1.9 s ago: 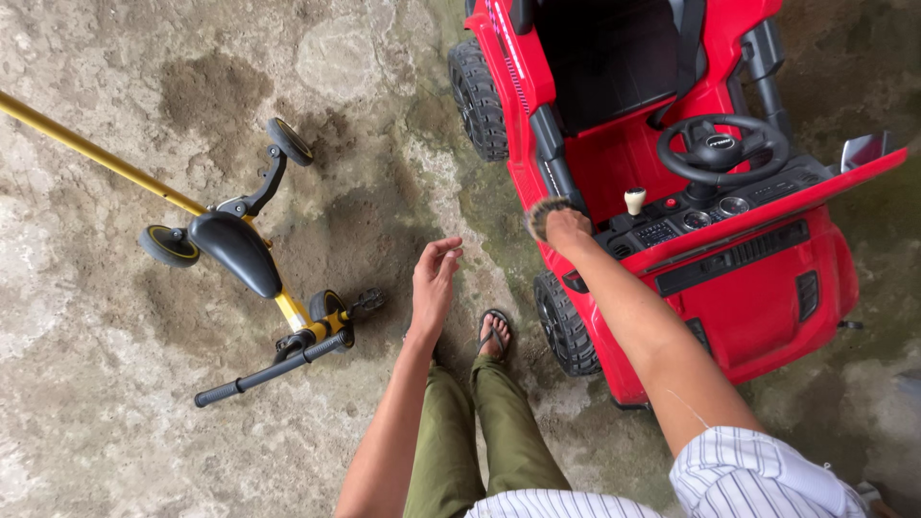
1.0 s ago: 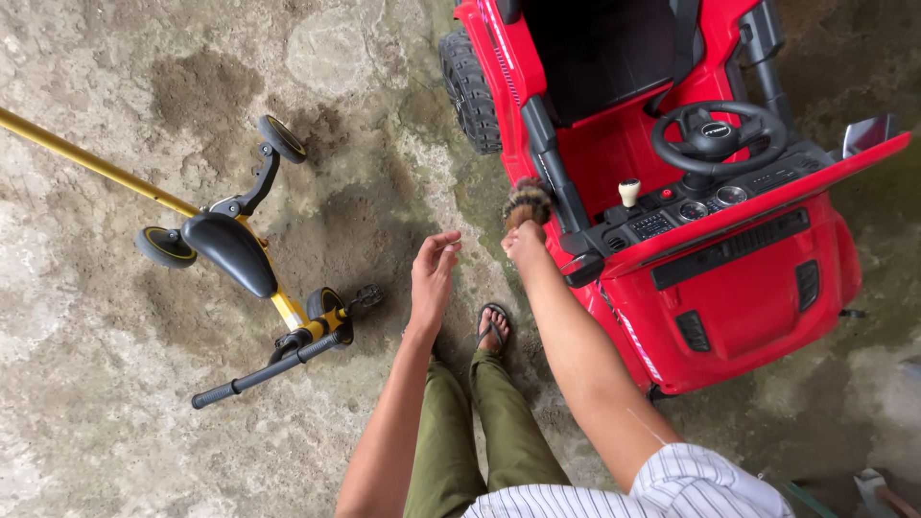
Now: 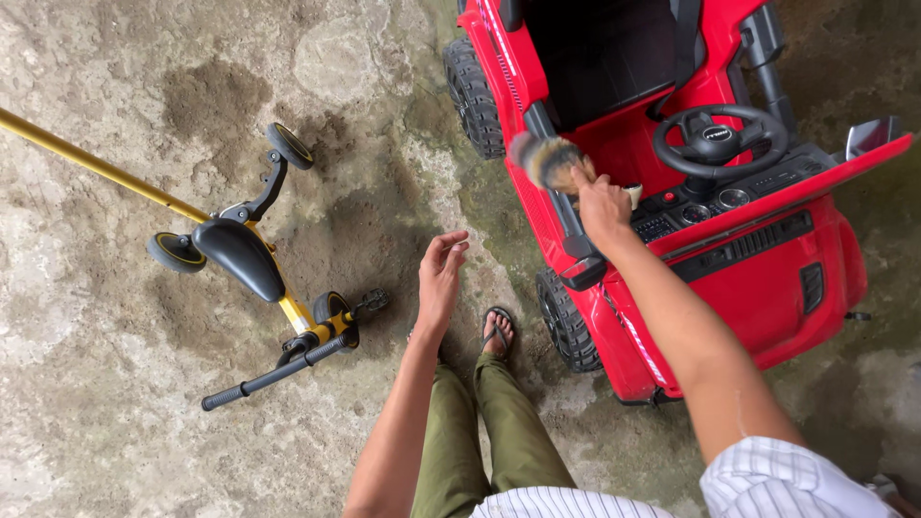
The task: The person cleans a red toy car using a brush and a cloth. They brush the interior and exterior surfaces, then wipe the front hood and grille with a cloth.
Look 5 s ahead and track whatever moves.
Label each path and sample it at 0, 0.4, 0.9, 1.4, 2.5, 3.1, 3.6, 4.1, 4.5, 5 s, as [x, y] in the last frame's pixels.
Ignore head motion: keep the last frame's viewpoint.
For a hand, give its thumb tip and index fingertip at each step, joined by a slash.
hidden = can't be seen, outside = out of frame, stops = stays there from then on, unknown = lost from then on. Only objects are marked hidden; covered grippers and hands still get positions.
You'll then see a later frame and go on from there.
striped feather duster: [551, 163] [552, 165] [547, 181] [539, 189] [568, 182] [546, 204] [585, 230] [563, 215] [560, 142] [561, 146]
right hand: [587, 203]/[581, 189] [569, 213]/[571, 199] [532, 185]/[537, 178] [521, 187]/[531, 181] [574, 226]/[583, 213] [547, 205]/[548, 196] [614, 223]/[605, 210] [583, 203]/[577, 195] [579, 171]/[578, 147] [591, 161]/[586, 137]

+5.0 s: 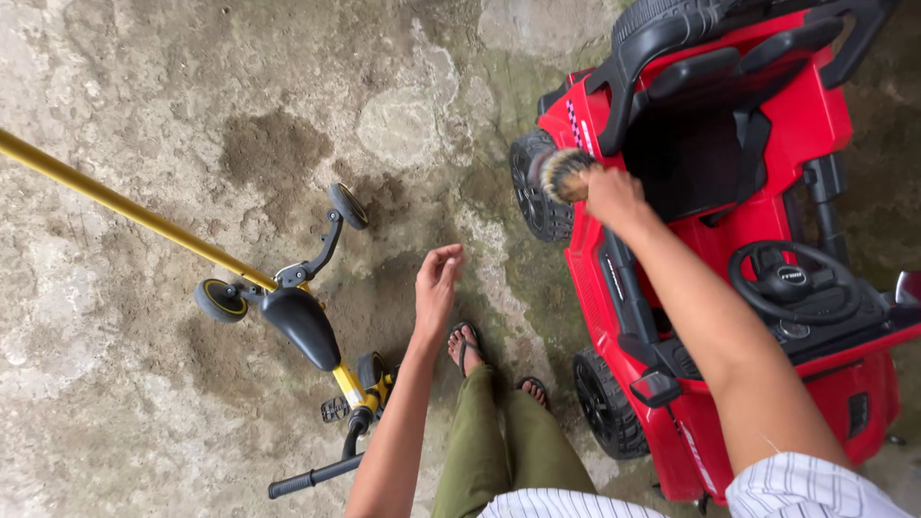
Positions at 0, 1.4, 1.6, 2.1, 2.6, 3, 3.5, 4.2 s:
striped feather duster: [564, 176] [570, 149] [512, 208] [558, 150] [588, 186] [612, 190] [552, 187] [678, 187]
left hand: [455, 258]/[459, 249] [464, 225]/[468, 215] [471, 222]/[476, 214] [478, 214]/[482, 203] [483, 197]/[489, 189] [481, 212]/[488, 204] [492, 184]/[500, 176] [590, 206]/[602, 200]
right hand: [592, 193]/[589, 171] [560, 180]/[561, 168] [539, 209]/[533, 204] [551, 211]/[559, 184] [574, 195]/[568, 202] [586, 180]/[590, 188] [546, 178]/[544, 177] [649, 263]/[663, 258]

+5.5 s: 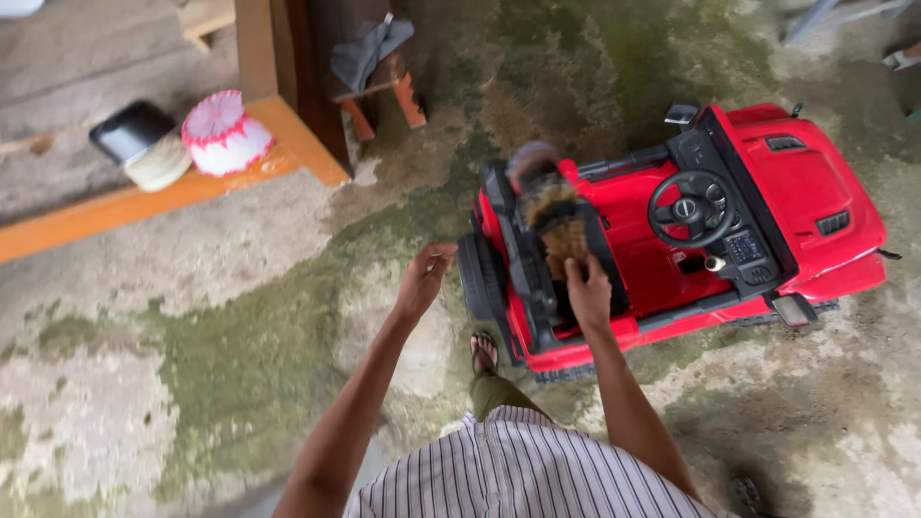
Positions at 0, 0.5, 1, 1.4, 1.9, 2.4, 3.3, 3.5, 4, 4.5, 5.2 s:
striped feather duster: [551, 209] [572, 271] [486, 259] [529, 316] [571, 314] [495, 236] [470, 140] [492, 220] [502, 199] [485, 156] [495, 194]
left hand: [446, 255]/[453, 247] [459, 229]/[468, 227] [469, 217]/[477, 220] [492, 224]/[500, 228] [486, 192]/[493, 197] [474, 126]/[482, 133] [469, 52]/[475, 64] [471, 56]/[476, 67] [472, 66]/[479, 76] [471, 63]/[476, 73] [467, 79]/[473, 90]
right hand: [570, 260]/[580, 252] [579, 320]/[595, 316] [488, 303]/[501, 306] [496, 364]/[511, 367] [530, 347]/[530, 351] [469, 252]/[462, 246] [457, 166]/[445, 154] [467, 198]/[462, 187] [465, 192]/[455, 179] [453, 166]/[440, 153] [469, 210]/[470, 218]

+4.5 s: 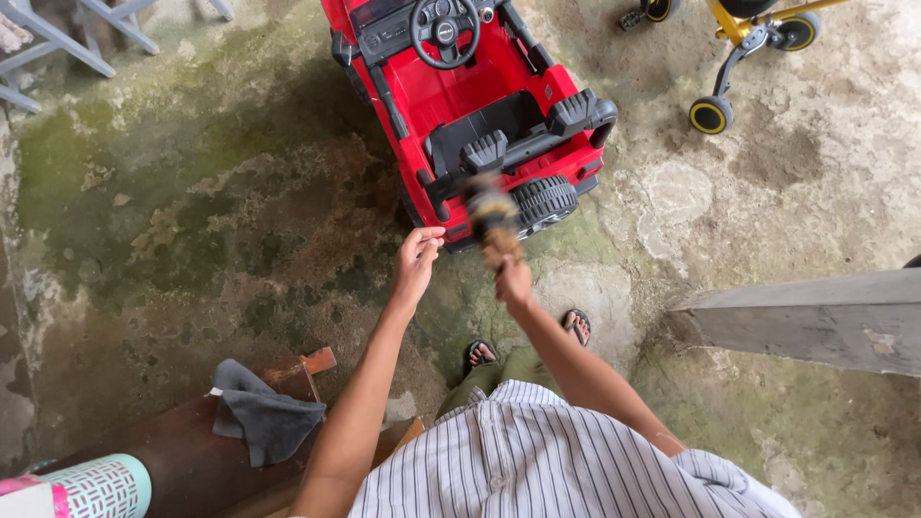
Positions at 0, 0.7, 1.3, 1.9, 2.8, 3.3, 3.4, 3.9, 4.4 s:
striped feather duster: [492, 217] [540, 201] [577, 158] [592, 183] [687, 166] [634, 176] [572, 216] [508, 213] [453, 138]
left hand: [435, 241]/[441, 233] [456, 242]/[462, 235] [484, 238]/[491, 230] [518, 247]/[523, 238] [546, 225]/[547, 217] [556, 233]/[557, 225] [551, 233]/[554, 225] [488, 229]/[491, 221] [369, 208]/[376, 202]
right hand: [506, 250]/[496, 266] [567, 227]/[569, 225] [597, 214]/[590, 224] [615, 230]/[610, 220] [658, 203]/[650, 205] [626, 219]/[621, 224] [608, 237]/[601, 237] [547, 233]/[545, 230] [474, 184]/[477, 182]

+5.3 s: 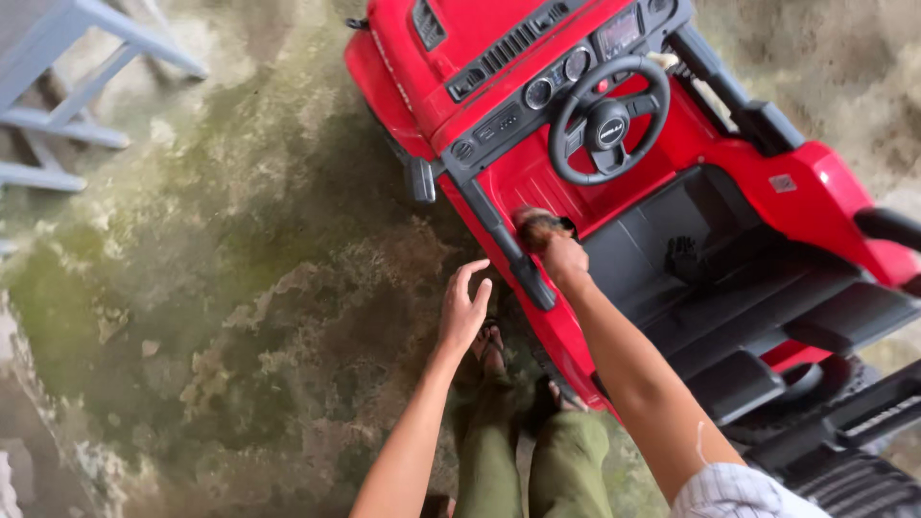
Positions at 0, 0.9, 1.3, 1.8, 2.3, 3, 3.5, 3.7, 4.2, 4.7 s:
striped feather duster: [537, 230] [492, 198] [495, 157] [582, 152] [555, 175] [613, 154] [599, 164] [536, 192] [482, 173] [497, 167]
black seat belt with buckle: [567, 227] [567, 227] [567, 227] [567, 227] [567, 227] [514, 193] [577, 253] [547, 218] stops
left hand: [487, 281]/[483, 263] [490, 214]/[454, 172] [484, 199]/[449, 173] [488, 242]/[457, 175] [486, 240]/[460, 168] [536, 224]/[524, 199] [573, 263]/[583, 260] [500, 228]/[512, 224] [450, 215]/[446, 169] [459, 245]/[443, 174]
right hand: [547, 248]/[552, 238] [511, 230]/[522, 229] [498, 202]/[504, 174] [569, 179]/[563, 172] [562, 184]/[559, 178] [610, 203]/[607, 201] [601, 211]/[600, 209] [571, 217]/[571, 206] [516, 176]/[515, 166] [521, 205]/[523, 207]

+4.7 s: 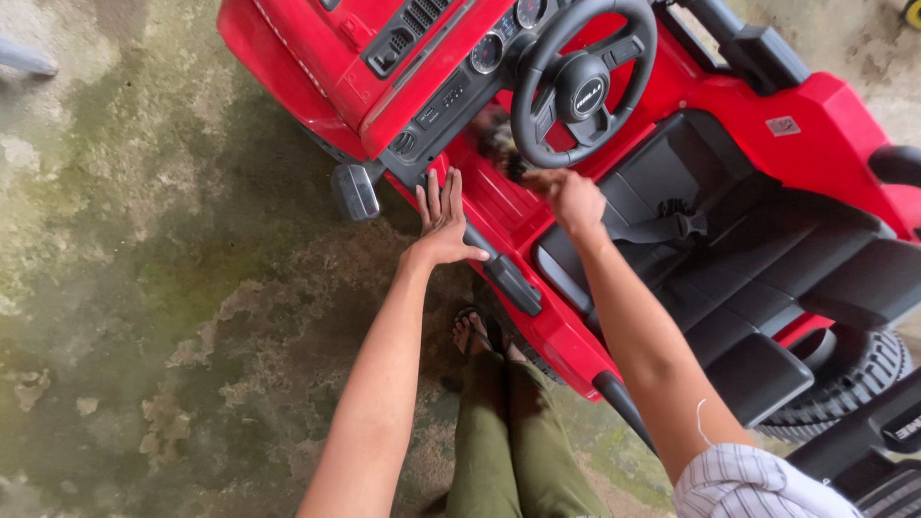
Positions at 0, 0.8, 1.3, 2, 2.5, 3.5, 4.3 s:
striped feather duster: [511, 151] [563, 153] [566, 141] [581, 80] [584, 39] [526, 185] [488, 166]
left hand: [485, 260]/[451, 175] [484, 241]/[451, 173] [483, 225]/[452, 178] [487, 215]/[491, 184] [489, 216]/[491, 181] [487, 214]/[490, 183] [438, 222]/[440, 194]
right hand: [547, 194]/[550, 195] [572, 164]/[568, 162] [586, 158]/[593, 157] [591, 108]/[589, 99] [586, 71]/[597, 71] [568, 182]/[564, 170] [496, 208]/[506, 205]

